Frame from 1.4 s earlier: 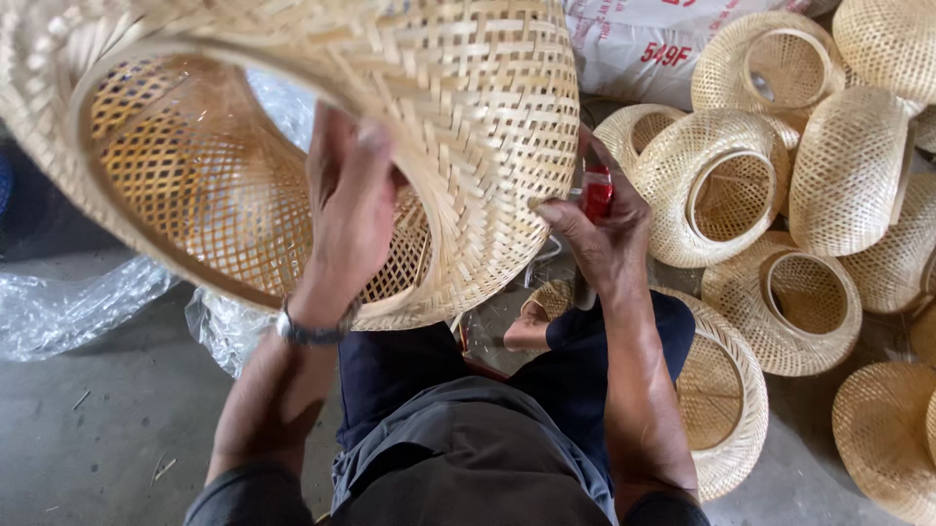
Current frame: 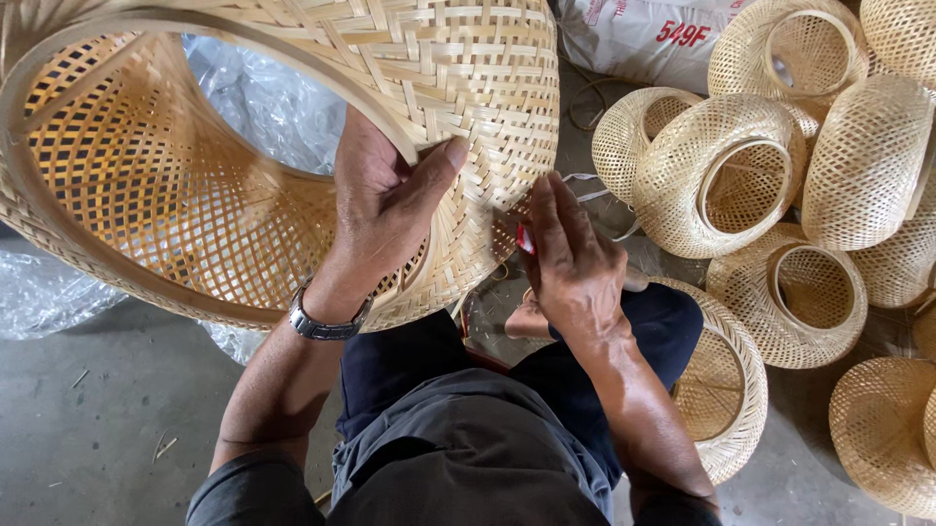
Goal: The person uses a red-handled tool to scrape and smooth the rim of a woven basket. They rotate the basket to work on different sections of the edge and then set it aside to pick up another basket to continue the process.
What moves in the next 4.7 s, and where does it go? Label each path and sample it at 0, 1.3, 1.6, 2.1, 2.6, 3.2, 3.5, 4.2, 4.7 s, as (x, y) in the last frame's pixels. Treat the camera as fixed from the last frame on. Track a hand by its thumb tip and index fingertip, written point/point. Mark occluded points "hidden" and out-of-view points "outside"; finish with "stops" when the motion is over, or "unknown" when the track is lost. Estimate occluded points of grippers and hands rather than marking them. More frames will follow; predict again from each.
red-handled knife tool: (525, 238) (516, 239) (516, 236) (514, 231) (517, 227) (515, 220) (518, 230) (511, 226) (510, 225)
left hand: (455, 145)/(424, 96) (456, 181)/(428, 155) (456, 180)/(425, 147) (473, 187)/(425, 142) (473, 190)/(428, 148) (451, 185)/(423, 153) (449, 181)/(415, 148) (455, 188)/(416, 137) (457, 186)/(422, 140)
right hand: (521, 225)/(545, 177) (517, 248)/(528, 221) (514, 250)/(528, 221) (515, 244)/(532, 216) (514, 237)/(532, 206) stops

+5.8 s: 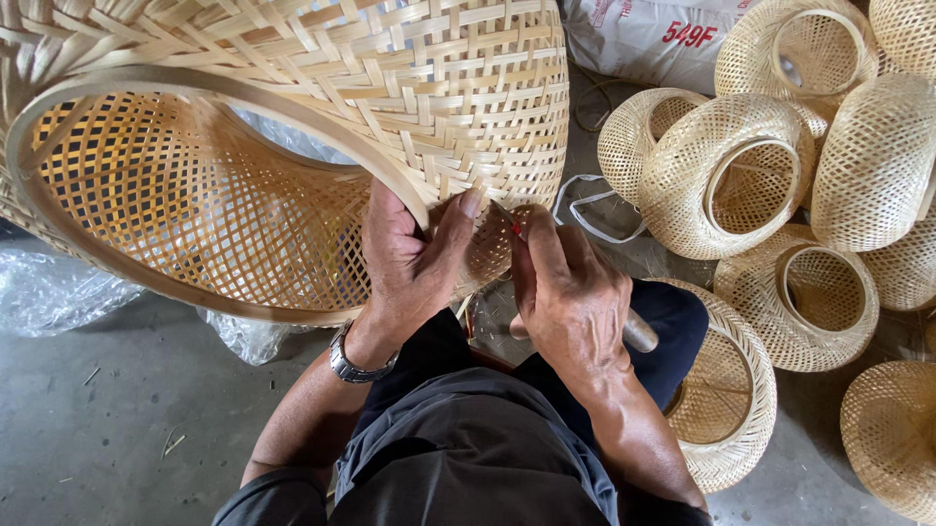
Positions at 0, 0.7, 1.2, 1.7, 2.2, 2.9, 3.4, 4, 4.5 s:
red-handled knife tool: (518, 231) (520, 226) (536, 232) (518, 220) (520, 216) (555, 242) (552, 237) stops
left hand: (469, 201)/(439, 159) (439, 174)/(415, 141) (441, 170)/(401, 118) (471, 188)/(430, 143) (472, 191)/(435, 146) (472, 202)/(434, 153) (473, 201)/(436, 151) (476, 202)/(437, 155) (466, 197)/(431, 143)
right hand: (520, 238)/(537, 210) (522, 230)/(531, 211) (539, 239)/(546, 206) (526, 232)/(536, 210) (524, 228)/(538, 216) (518, 235)/(535, 198) (501, 236)/(522, 201) (503, 236)/(516, 207) (494, 240)/(513, 209)

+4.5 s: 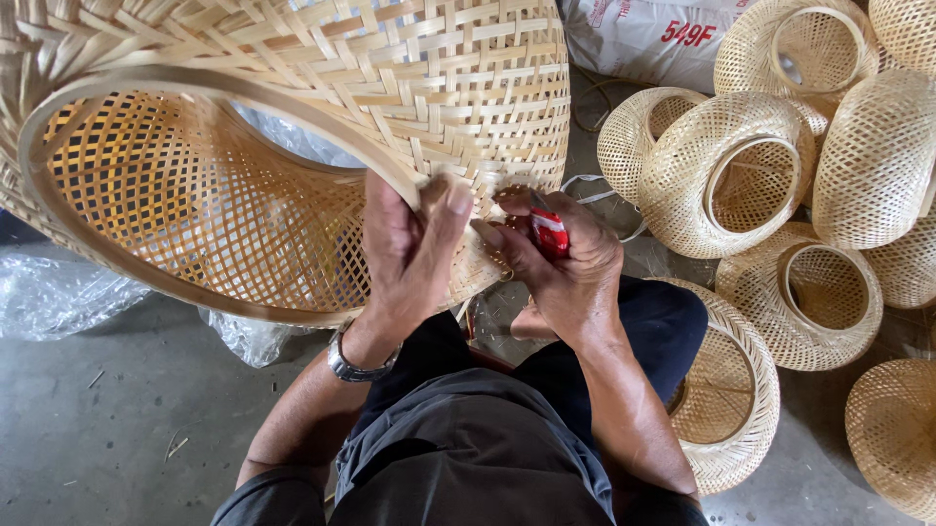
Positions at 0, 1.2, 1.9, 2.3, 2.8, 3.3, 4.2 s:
red-handled knife tool: (548, 232) (515, 228) (514, 224) (510, 226) (517, 238) stops
left hand: (463, 196)/(428, 142) (467, 197)/(431, 155) (465, 194)/(429, 146) (461, 198)/(425, 152) (471, 209)/(435, 166) (468, 207)/(433, 161) (445, 182)/(421, 149)
right hand: (492, 239)/(511, 207) (524, 242)/(525, 215) (517, 237)/(527, 214) (512, 235)/(531, 206) (515, 245)/(527, 224) (518, 239)/(533, 215) (522, 242)/(529, 214)

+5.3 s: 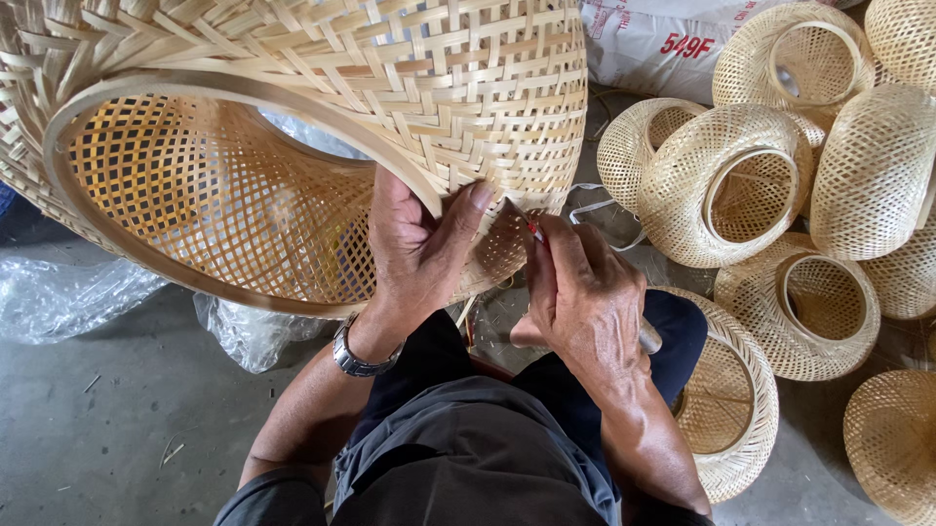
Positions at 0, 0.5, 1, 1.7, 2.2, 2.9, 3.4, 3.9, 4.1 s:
left hand: (481, 194)/(446, 148) (484, 197)/(446, 150) (482, 191)/(446, 149) (487, 205)/(455, 167) (488, 206)/(459, 171) (482, 199)/(451, 158) (480, 196)/(447, 156) (483, 202)/(453, 165) (484, 201)/(451, 163)

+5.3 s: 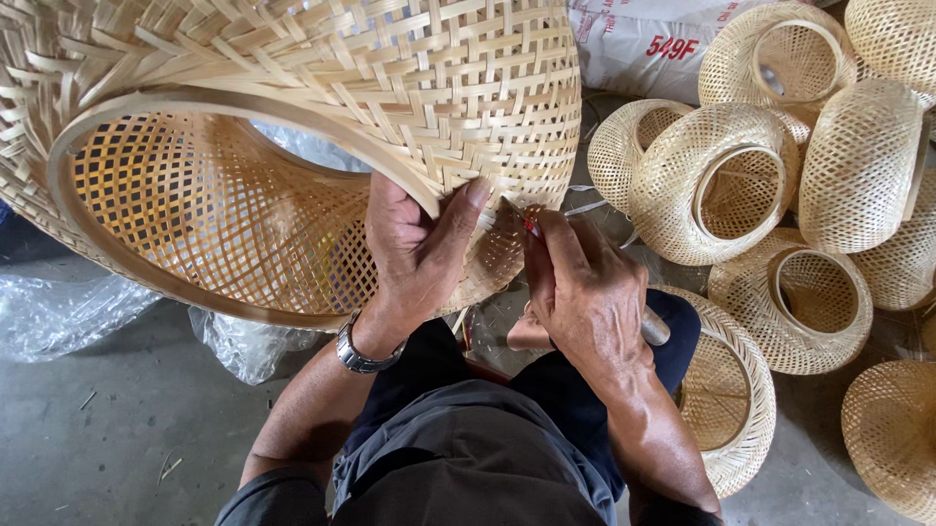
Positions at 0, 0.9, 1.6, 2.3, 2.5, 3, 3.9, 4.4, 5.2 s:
left hand: (478, 191)/(446, 155) (473, 192)/(442, 161) (482, 199)/(454, 171) (480, 202)/(449, 169) (481, 202)/(443, 163) (453, 198)/(428, 164) (473, 199)/(434, 155) (476, 204)/(442, 161) (472, 201)/(441, 169)

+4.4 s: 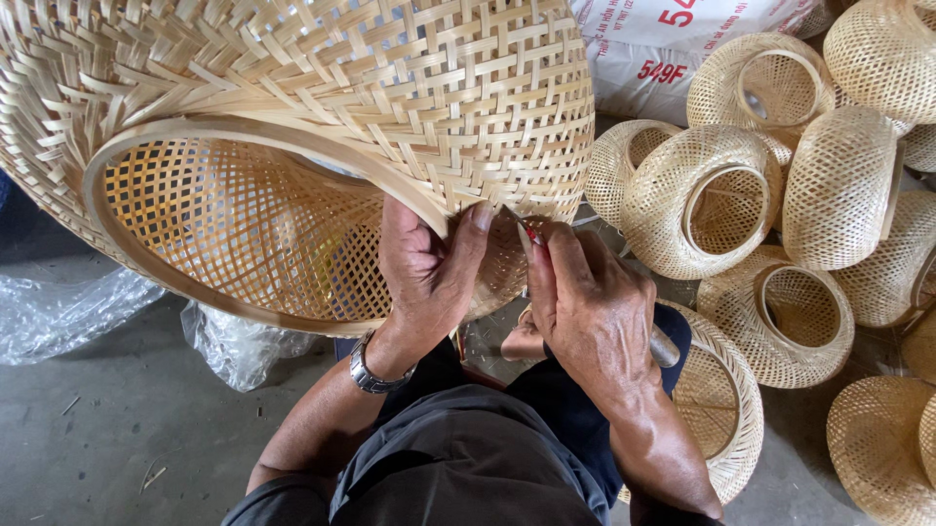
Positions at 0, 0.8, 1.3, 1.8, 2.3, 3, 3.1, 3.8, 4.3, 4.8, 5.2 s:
large woven bamboo basket: (310, 161) (312, 159) (311, 156) (302, 156) (301, 155) (308, 159) (308, 159) (314, 165) (313, 161) (323, 163) (334, 164)
red-handled knife tool: (532, 234) (528, 231) (527, 236) (570, 265) (567, 277) (562, 287) (554, 284) (548, 276) (530, 283) (564, 282) (568, 283)
left hand: (483, 213)/(451, 172) (479, 211)/(450, 180) (482, 212)/(453, 182) (468, 220)/(419, 170) (463, 225)/(414, 178) (476, 230)/(429, 187) (479, 231)/(433, 189) (485, 238)/(441, 195) (477, 228)/(444, 190) (490, 241)/(453, 201) (501, 245)/(470, 209)
right hand: (535, 245)/(550, 237) (530, 241)/(547, 235) (534, 245)/(544, 241) (553, 253)/(563, 248) (539, 257)/(545, 228) (524, 279)/(531, 240) (526, 284)/(524, 232) (517, 269)/(522, 225) (508, 286)/(501, 264) (533, 269)/(524, 226) (534, 279)/(543, 239)

